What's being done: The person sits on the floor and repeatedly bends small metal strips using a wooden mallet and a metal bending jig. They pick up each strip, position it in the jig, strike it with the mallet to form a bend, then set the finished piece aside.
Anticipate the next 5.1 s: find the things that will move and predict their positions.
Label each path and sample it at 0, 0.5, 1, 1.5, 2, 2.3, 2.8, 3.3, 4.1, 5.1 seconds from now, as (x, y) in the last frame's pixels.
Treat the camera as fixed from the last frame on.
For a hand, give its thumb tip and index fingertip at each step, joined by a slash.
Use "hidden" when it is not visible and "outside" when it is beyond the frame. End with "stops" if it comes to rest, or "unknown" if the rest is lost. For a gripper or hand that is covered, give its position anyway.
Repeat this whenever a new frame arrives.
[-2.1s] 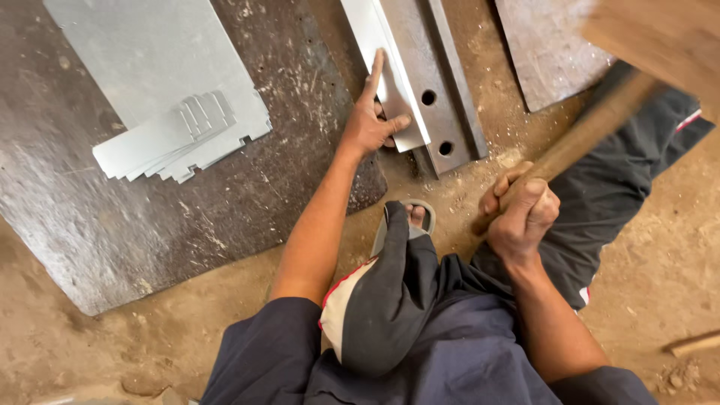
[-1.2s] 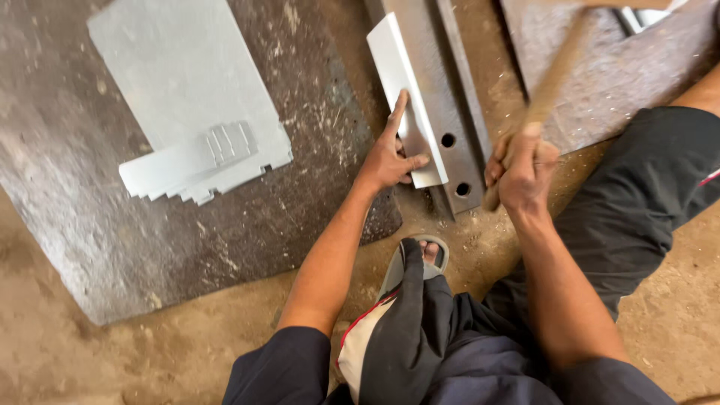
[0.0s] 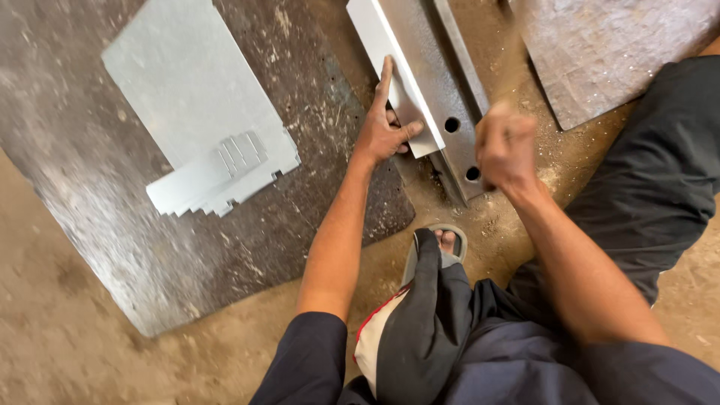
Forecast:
wooden mallet: (518, 28) (589, 77) (519, 80) (491, 115) (552, 84) (562, 99) (554, 103) stops
small metal strip: (396, 74) (398, 85) (396, 85) (399, 87) (392, 56) (401, 90) (575, 62) outside outside hidden
left hand: (421, 128)/(380, 58) (418, 125)/(377, 61) (420, 126)/(375, 61) (421, 123)/(379, 61) (416, 86)/(370, 54) (439, 127)/(382, 73) (492, 121)/(485, 99) (482, 130)/(481, 111) (453, 142)/(456, 113) (428, 268)/(441, 253)
right hand: (497, 104)/(483, 143) (546, 158)/(526, 185) (519, 185)/(510, 215) (504, 207)/(508, 243) (527, 160)/(517, 182) (502, 174)/(534, 137) (543, 144)/(587, 110) outside (607, 180)/(612, 177) (607, 174)/(621, 177)

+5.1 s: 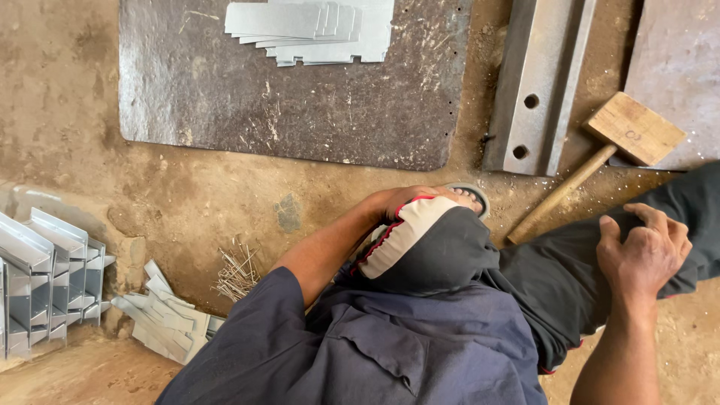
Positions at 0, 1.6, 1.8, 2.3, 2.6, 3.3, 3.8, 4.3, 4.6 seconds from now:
wooden mallet: (627, 137) (627, 137) (627, 137) (627, 137) (627, 137) (627, 137) (627, 137) (627, 137) (640, 128)
small metal strip: (274, 19) (260, 48) (262, 55) (389, 109) (383, 114) (453, 94) (453, 90) (453, 84) (451, 84)
left hand: (440, 197)/(457, 194) (312, 70)/(299, 37) (319, 68)/(304, 45) (428, 122)/(433, 118) (397, 122)/(402, 121) (457, 122)/(464, 98) (499, 147)/(515, 75) (499, 138)/(517, 77) (500, 138)/(519, 75)
right hand: (612, 234)/(621, 243) (620, 263)/(627, 258) unknown

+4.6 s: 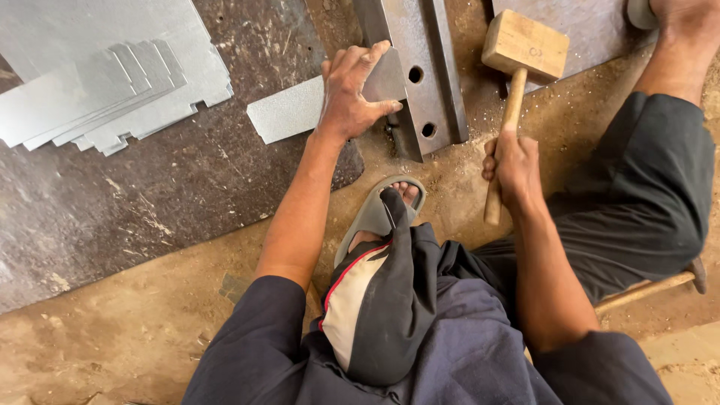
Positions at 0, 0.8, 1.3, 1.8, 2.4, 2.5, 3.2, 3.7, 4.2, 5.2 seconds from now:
wooden mallet: (523, 58) (453, 71) (573, 96) (535, 47) (483, 67) (481, 58) (532, 50) (539, 65) (539, 65) (459, 79)
left hand: (400, 113)/(388, 45) (395, 116)/(383, 46) (394, 112)/(383, 44) (394, 113)/(383, 45) (395, 113)/(380, 45) (396, 116)/(382, 47) (336, 98)/(326, 69) (320, 101)/(324, 96) (397, 120)/(370, 53) (397, 114)/(387, 43)
right hand: (501, 132)/(493, 150) (467, 170)/(466, 178) (482, 166)/(470, 185) (478, 150)/(466, 175) (472, 151)/(461, 180) (467, 151)/(461, 177) (506, 127)/(491, 152) (425, 96)/(422, 88) (406, 87)/(407, 89) (466, 158)/(461, 185)

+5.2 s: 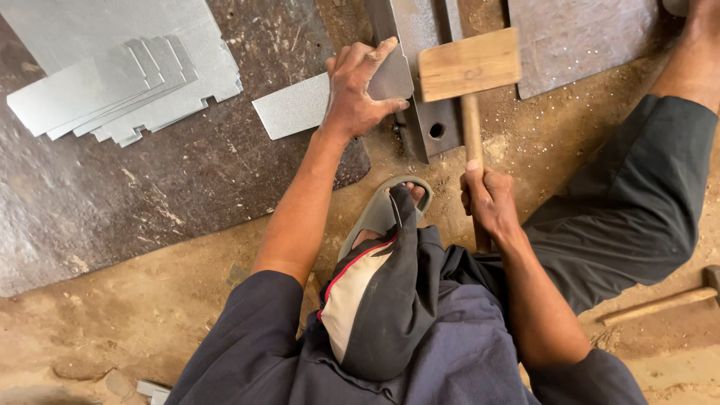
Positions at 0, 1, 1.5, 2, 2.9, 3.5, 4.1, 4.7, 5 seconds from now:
wooden mallet: (469, 79) (600, 119) (555, 58) (524, 69) (457, 34) outside (460, 72) (575, 71) (538, 41)
small metal strip: (332, 96) (333, 92) (333, 94) (334, 93) (352, 43) (377, 19) (367, 4) (374, 25) (372, 13)
left hand: (404, 113)/(395, 41) (405, 107)/(394, 39) (403, 111)/(391, 42) (404, 111)/(391, 40) (330, 71)/(319, 75) (423, 66)/outside (394, 4)/outside (392, 2)/outside outside
right hand: (473, 160)/(468, 187) (487, 175)/(477, 192) (482, 164)/(469, 189) (484, 165)/(473, 190) (450, 124)/(444, 151) (415, 104)/(420, 111) (466, 161)/(461, 185) (497, 169)/(486, 179) (496, 161)/(486, 176)

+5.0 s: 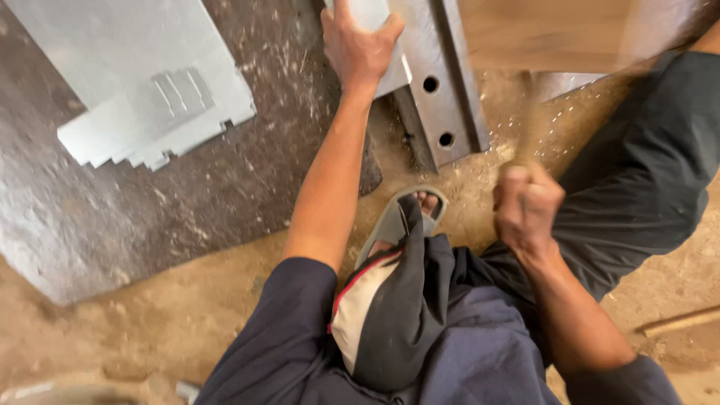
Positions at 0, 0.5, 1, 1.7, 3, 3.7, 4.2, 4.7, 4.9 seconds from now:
wooden mallet: (546, 45) (508, 57) (502, 57) (446, 15) outside outside outside outside outside
small metal strip: (377, 28) (374, 26) (380, 38) (376, 56) (387, 49) (389, 47) (390, 44) (384, 58) (378, 44)
left hand: (395, 13)/outside (396, 16)/outside (396, 11)/outside (407, 18)/outside (412, 14)/outside (412, 12)/outside (419, 6)/outside (395, 44)/(366, 8) (386, 43)/(367, 11)
right hand: (509, 169)/(500, 184) (500, 166)/(494, 185) (492, 160)/(489, 192) (425, 131)/(442, 144) (462, 57)/(465, 81) (522, 30)/(498, 69) (484, 45)/(487, 80) (425, 119)/(450, 132) (452, 101)/(463, 130)

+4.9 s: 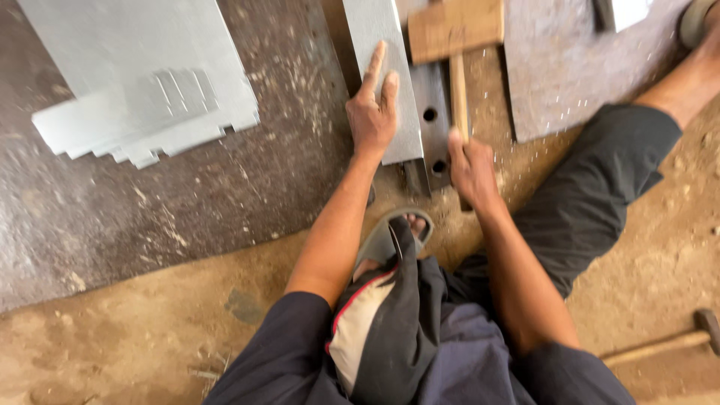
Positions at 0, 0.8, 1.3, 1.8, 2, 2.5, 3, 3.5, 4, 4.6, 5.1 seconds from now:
wooden mallet: (456, 39) (641, 37) (534, 52) (478, 102) (451, 118) (631, 94) (529, 11) outside (607, 37) (591, 63) (488, 99)
small metal strip: (385, 73) (378, 38) (378, 49) (381, 58) (377, 63) (380, 58) (374, 45) (374, 41) (382, 50) (401, 55) (400, 58)
left hand: (392, 73)/(377, 43) (386, 39)/(372, 8) (386, 38)/(373, 7) (382, 47)/(370, 18) (382, 44)/(372, 18) (396, 74)/(369, 16) (396, 83)/(369, 13) (397, 80)/(371, 13) (407, 102)/(380, 29) (421, 84)/(385, 20) (421, 85)/(385, 18)
right hand: (445, 133)/(452, 160) (494, 132)/(479, 150) (489, 169)/(477, 191) (469, 201)/(468, 227) (471, 211)/(467, 233) (508, 186)/(494, 198) (484, 132)/(469, 161) (450, 79)/(449, 101) (533, 154)/(503, 178) (514, 169)/(502, 182) (494, 183)/(488, 212)

